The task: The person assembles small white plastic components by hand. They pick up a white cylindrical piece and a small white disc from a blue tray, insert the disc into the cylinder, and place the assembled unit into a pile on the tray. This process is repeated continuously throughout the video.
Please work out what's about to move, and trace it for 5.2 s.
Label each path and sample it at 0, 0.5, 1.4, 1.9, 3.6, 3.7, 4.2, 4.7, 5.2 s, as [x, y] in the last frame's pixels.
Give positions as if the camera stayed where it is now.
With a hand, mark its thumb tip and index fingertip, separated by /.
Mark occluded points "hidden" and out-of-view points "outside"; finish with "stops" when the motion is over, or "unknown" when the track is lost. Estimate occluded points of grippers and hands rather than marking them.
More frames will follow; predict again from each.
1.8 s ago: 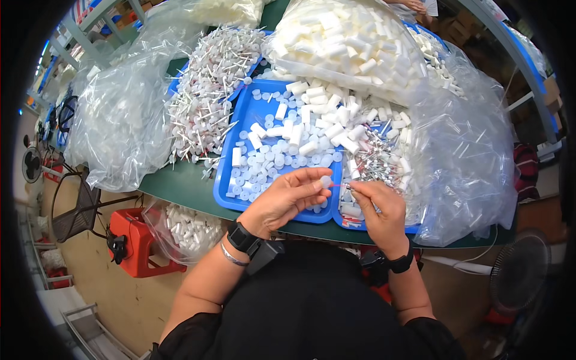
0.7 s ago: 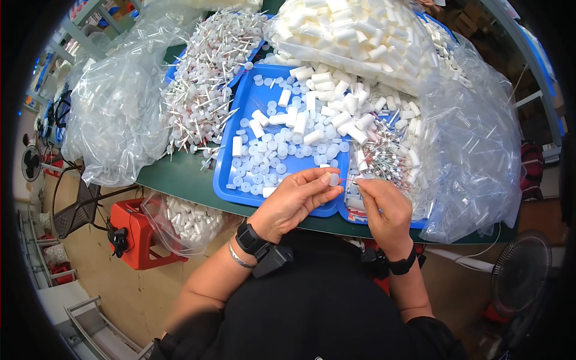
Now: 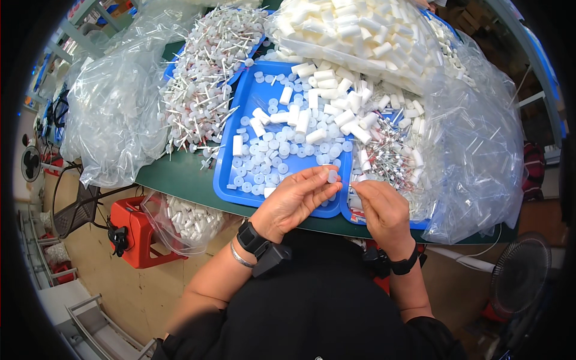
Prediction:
small translucent white disc: [332, 176] [342, 185] [343, 197] [355, 205] [343, 186] [343, 186] [352, 197] hidden hidden
thin pin with red wire tip: [351, 184] [350, 186] [352, 204] [360, 208] [359, 201] [358, 200] [361, 203] hidden hidden
left hand: [324, 172]/[334, 171] [334, 182]/[343, 180] [342, 192]/[346, 190] [348, 201]/[358, 202] [339, 180]/[348, 182] [337, 180]/[347, 180] [348, 196]/[358, 188] [189, 107]/[216, 100] [225, 134]/[239, 122]
right hand: [365, 198]/[358, 185] [359, 193]/[359, 185] [359, 218]/[364, 213] [361, 218]/[361, 212] [375, 222]/[381, 221] [374, 221]/[379, 219] [369, 205]/[361, 218] [390, 239]/[386, 243] [376, 265]/[394, 269]

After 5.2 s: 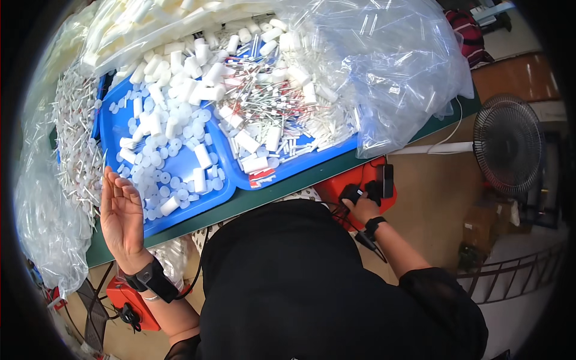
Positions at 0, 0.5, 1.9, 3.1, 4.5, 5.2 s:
small translucent white disc: hidden hidden hidden hidden [225, 163] [238, 166]
thin pin with red wire tip: hidden hidden hidden hidden [261, 145] [245, 164]
left hand: [104, 187]/[109, 167] [118, 179]/[123, 162] [190, 163]/[184, 147] [211, 132]/[201, 110] [212, 167]/[230, 155] [229, 171]/[244, 167]
right hand: [343, 201]/[366, 194] [351, 197]/[369, 172] [280, 121]/[288, 124] [292, 123]/[283, 110] [260, 151]/[257, 143] [267, 165]/[246, 160]

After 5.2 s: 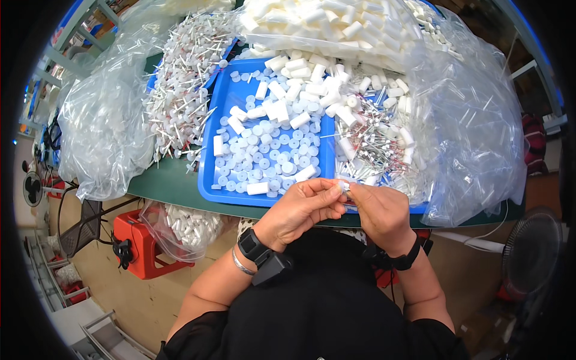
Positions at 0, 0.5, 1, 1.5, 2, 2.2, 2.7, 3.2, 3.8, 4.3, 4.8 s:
small translucent white disc: [342, 186] [320, 166] [316, 170] [321, 171] [339, 171] [338, 173] [335, 173] [332, 172] [344, 184] [341, 183] hidden
thin pin with red wire tip: [348, 188] [336, 170] [333, 179] [339, 180] [359, 180] [357, 180] [354, 179] [351, 179] [353, 189] [346, 186] hidden
left hand: [334, 187]/[344, 189] [312, 163]/[323, 163] [308, 168]/[321, 166] [313, 170]/[324, 168] [331, 170]/[342, 169] [331, 170]/[340, 169] [328, 172]/[338, 169] [323, 170]/[334, 168] [338, 188]/[347, 178] [333, 181]/[342, 177] [212, 105]/[224, 96]
right hand: [362, 197]/[353, 185] [395, 191]/[393, 185] [415, 184]/[414, 176] [403, 191]/[405, 194] [384, 193]/[386, 188] [380, 192]/[382, 187] [377, 188]/[379, 183] [378, 189]/[379, 184] [361, 189]/[356, 200] [348, 196]/[351, 187] [395, 179]/[398, 170]

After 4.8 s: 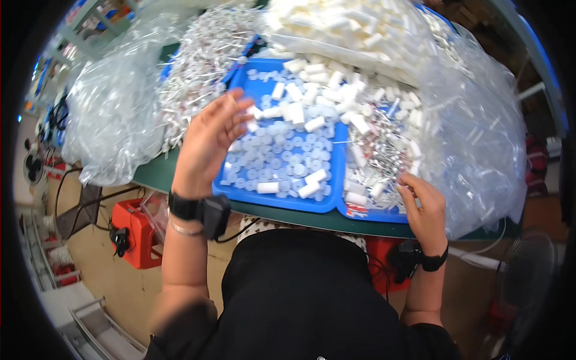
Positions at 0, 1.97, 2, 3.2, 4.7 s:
small translucent white disc: hidden [340, 186] [340, 186] [330, 175] [346, 183]
thin pin with red wire tip: hidden [377, 189] [377, 190] [342, 190] [363, 195]
left hand: [230, 101]/[241, 93] [327, 182]/[338, 177] [327, 182]/[338, 177] [323, 173]/[336, 173] [337, 181]/[346, 176]
right hand: [402, 189]/[405, 181] [383, 194]/[380, 185] [383, 194]/[379, 186] [406, 194]/[406, 189] [383, 206]/[385, 202]

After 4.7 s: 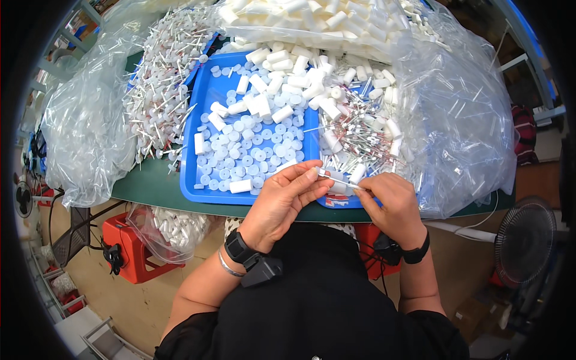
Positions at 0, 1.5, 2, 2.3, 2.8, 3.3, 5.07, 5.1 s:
thin pin with red wire tip: hidden hidden [378, 155] [364, 166] [357, 167] [346, 168] [336, 174] [335, 174]
left hand: [311, 170]/[321, 164] [283, 154]/[278, 141] [316, 165]/[331, 163] [315, 163]/[331, 162] [309, 157]/[324, 155] [316, 164]/[325, 160] [309, 158]/[322, 158] [309, 158]/[323, 158]
right hand: [364, 191]/[366, 187] [371, 151]/[372, 146] [385, 155]/[388, 151] [371, 168]/[375, 161] [364, 172]/[362, 164] [362, 173]/[358, 165] [368, 182]/[371, 180] [369, 182]/[371, 181]

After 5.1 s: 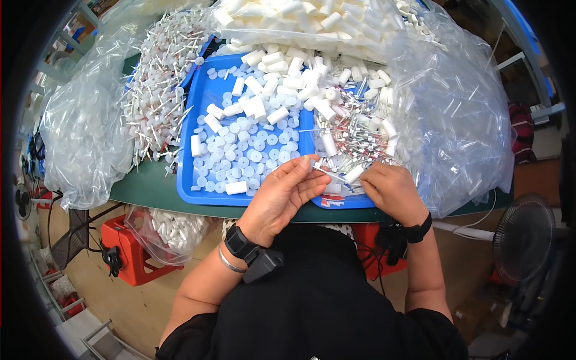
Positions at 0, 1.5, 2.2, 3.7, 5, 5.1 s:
thin pin with red wire tip: [330, 175] [319, 162] hidden hidden hidden hidden
small translucent white disc: hidden hidden hidden [328, 177] [308, 160] [308, 160]
thin pin with red wire tip: hidden hidden hidden [339, 172] [328, 169] [327, 169]
left hand: [304, 159]/[317, 158] [295, 155]/[305, 150] [280, 165]/[286, 152] [317, 176]/[330, 175] [300, 157]/[309, 159] [300, 156]/[310, 159]
right hand: [364, 182]/[367, 181] [351, 173]/[348, 164] [344, 170]/[342, 167] [337, 183]/[334, 189] [350, 179]/[352, 174] [351, 179]/[353, 174]

